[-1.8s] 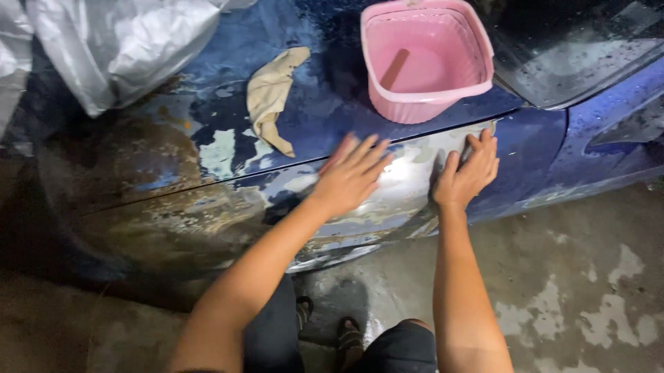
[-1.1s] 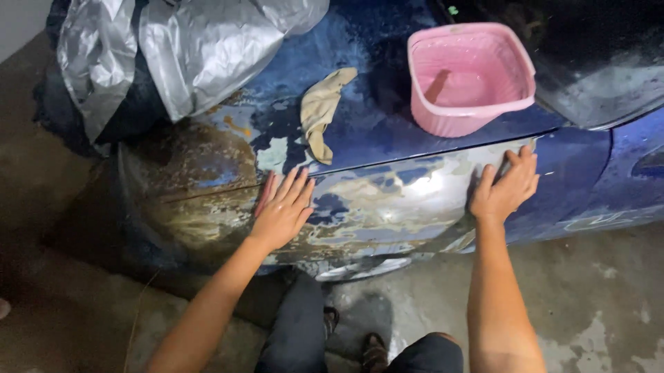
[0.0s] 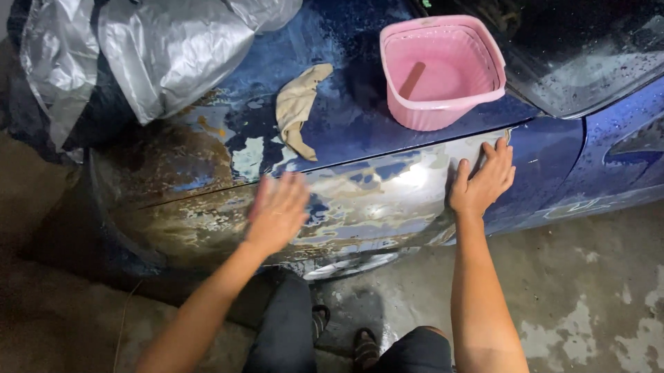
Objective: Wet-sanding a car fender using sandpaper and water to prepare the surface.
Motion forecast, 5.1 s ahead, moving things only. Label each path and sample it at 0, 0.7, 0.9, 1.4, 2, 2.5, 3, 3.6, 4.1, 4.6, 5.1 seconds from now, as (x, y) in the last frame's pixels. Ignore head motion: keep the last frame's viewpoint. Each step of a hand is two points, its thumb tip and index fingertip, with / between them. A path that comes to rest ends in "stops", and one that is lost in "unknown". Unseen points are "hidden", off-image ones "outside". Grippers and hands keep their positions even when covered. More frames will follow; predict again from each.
reddish-brown folded sandpaper: (260, 200) (294, 217) (256, 220) (438, 150) (321, 199) (379, 175) (346, 180) (288, 209) (333, 189) (457, 183) (422, 193)
left hand: (311, 212)/(313, 184) (330, 237)/(344, 219) (297, 243)/(310, 226) (466, 189)/(485, 166) (358, 225)/(374, 206) (412, 207)/(428, 183) (383, 212)/(397, 191) (331, 230)/(343, 208) (367, 222)/(386, 199) (464, 228)/(471, 217) (427, 237)/(429, 225)
right hand: (464, 157)/(483, 144) (469, 163)/(487, 148) (479, 165)/(487, 148) (509, 176)/(490, 163) (506, 175)/(490, 163) (506, 173)/(493, 160) (506, 174)/(493, 160) (508, 171)/(496, 159) (429, 269)/(412, 261) (483, 205)/(477, 196) (427, 198)/(431, 190)

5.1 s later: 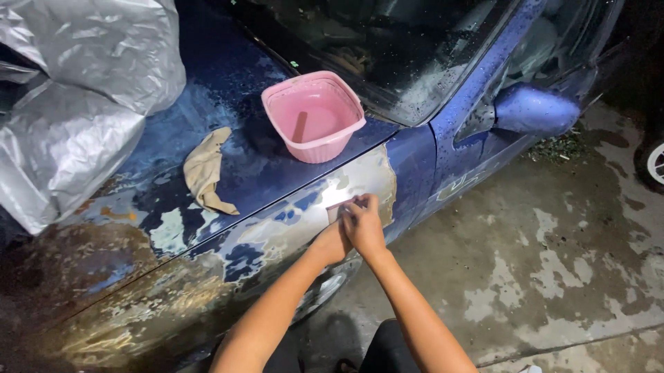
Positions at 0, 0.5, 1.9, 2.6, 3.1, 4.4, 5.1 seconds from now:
reddish-brown folded sandpaper: (340, 211) (324, 209) (334, 183) (359, 174) (351, 171) (344, 177) (349, 188)
left hand: (357, 246)/(356, 237) (319, 288)/(316, 284) (280, 231)/(275, 205) stops
right hand: (344, 214)/(345, 207) (312, 219)/(317, 205) (333, 192)/(328, 172) (348, 189)/(346, 170) (349, 182)/(347, 163) (344, 185)/(346, 164) (348, 194)/(348, 174)

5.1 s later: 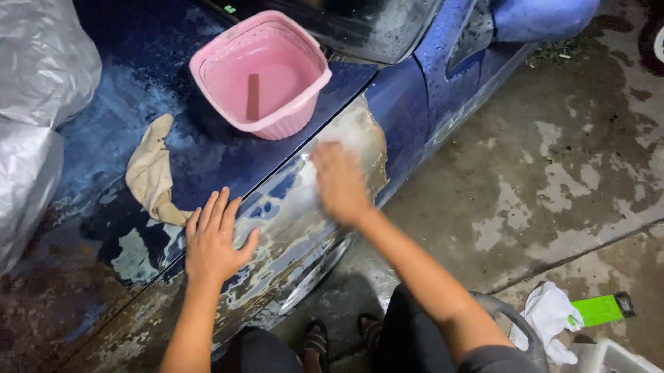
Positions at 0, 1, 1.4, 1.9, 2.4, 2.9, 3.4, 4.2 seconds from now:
reddish-brown folded sandpaper: (329, 157) (387, 126) (375, 163) (338, 220) (382, 178) (386, 155) (331, 171) (320, 155)
right hand: (329, 165)/(324, 140) (365, 143)/(377, 122) (361, 167)/(380, 153) (330, 213)/(351, 200) (368, 179)/(386, 171) (367, 165)/(387, 151) (330, 179)/(330, 156) (320, 170)/(313, 144)

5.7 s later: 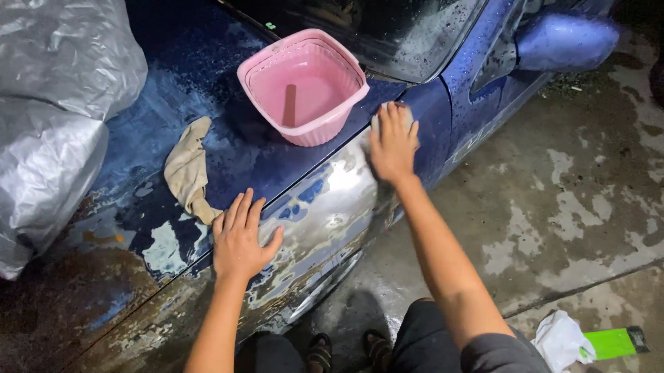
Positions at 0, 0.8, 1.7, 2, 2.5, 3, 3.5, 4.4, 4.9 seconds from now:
reddish-brown folded sandpaper: (391, 114) (383, 140) (323, 183) (317, 178) (307, 188) (281, 213) (241, 244) (357, 155) (388, 132)
left hand: (281, 227)/(263, 200) (275, 223)/(261, 198) (223, 240)/(212, 222) (215, 245)/(213, 224) (189, 251)/(195, 229) (172, 260)/(178, 235) (178, 256)/(177, 243) (241, 218)/(244, 214) (216, 221)/(233, 225)
right hand: (363, 140)/(376, 111) (346, 171)/(360, 137) (302, 215)/(311, 178) (297, 218)/(299, 181) (291, 226)/(290, 190) (267, 250)/(263, 213) (238, 270)/(228, 240) (337, 174)/(337, 152) (369, 149)/(372, 129)

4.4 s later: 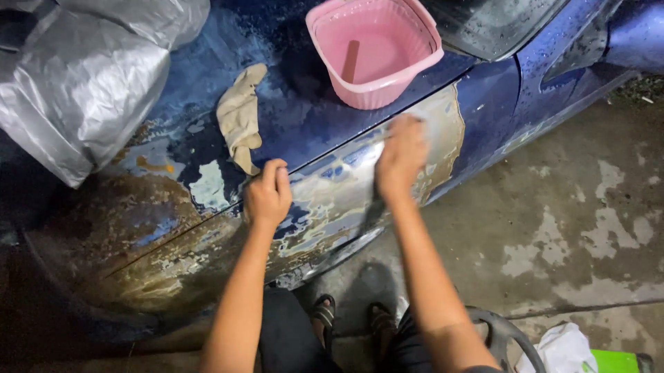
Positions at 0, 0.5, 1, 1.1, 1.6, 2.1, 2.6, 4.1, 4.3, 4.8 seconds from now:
reddish-brown folded sandpaper: (407, 128) (443, 110) (415, 127) (450, 102) (380, 142) (306, 183) (449, 98) (459, 80) (399, 115) (409, 119)
left hand: (284, 173)/(286, 169) (261, 171)/(275, 179) (262, 173)/(275, 181) (266, 172)/(277, 181) (268, 171)/(279, 184) (268, 171)/(279, 179) (269, 170)/(279, 180) (267, 172)/(278, 179) (267, 172)/(279, 179) (223, 202)/(227, 205)
right hand: (383, 146)/(387, 123) (419, 126)/(427, 105) (398, 141)/(394, 122) (431, 117)/(435, 96) (369, 155)/(363, 138) (304, 196)/(294, 175) (424, 114)/(430, 94) (442, 94)/(446, 74) (384, 135)/(384, 112) (390, 139)/(388, 115)

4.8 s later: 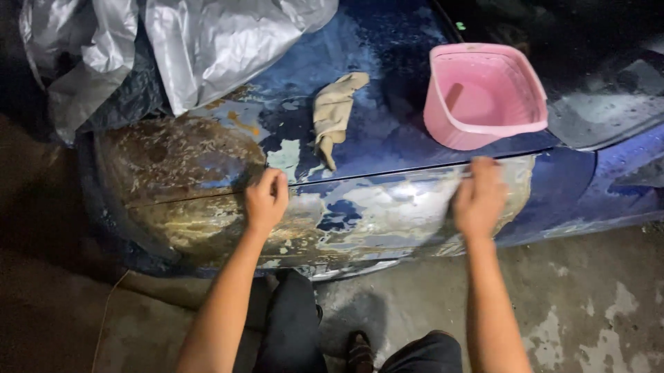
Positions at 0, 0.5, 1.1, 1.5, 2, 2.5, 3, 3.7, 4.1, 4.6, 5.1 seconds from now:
reddish-brown folded sandpaper: (485, 170) (310, 187) (365, 179) (435, 178) (304, 184) (401, 174) (422, 174) (353, 183) (388, 175) (451, 169) (345, 191)
left hand: (292, 176)/(294, 181) (282, 174)/(286, 180) (283, 172)/(287, 178) (282, 178)/(287, 180) (259, 173)/(263, 168) (267, 172)/(269, 168) (262, 174)/(267, 170) (270, 176)/(272, 175) (276, 177)/(275, 176) (283, 182)/(281, 181) (303, 177)/(306, 177)
right hand: (459, 181)/(466, 159) (296, 211)/(294, 184) (352, 196)/(354, 172) (412, 190)/(415, 169) (290, 205)/(288, 181) (381, 186)/(386, 165) (404, 182)/(400, 169) (340, 196)/(336, 176) (373, 186)/(376, 165) (431, 180)/(433, 162) (339, 207)/(335, 185)

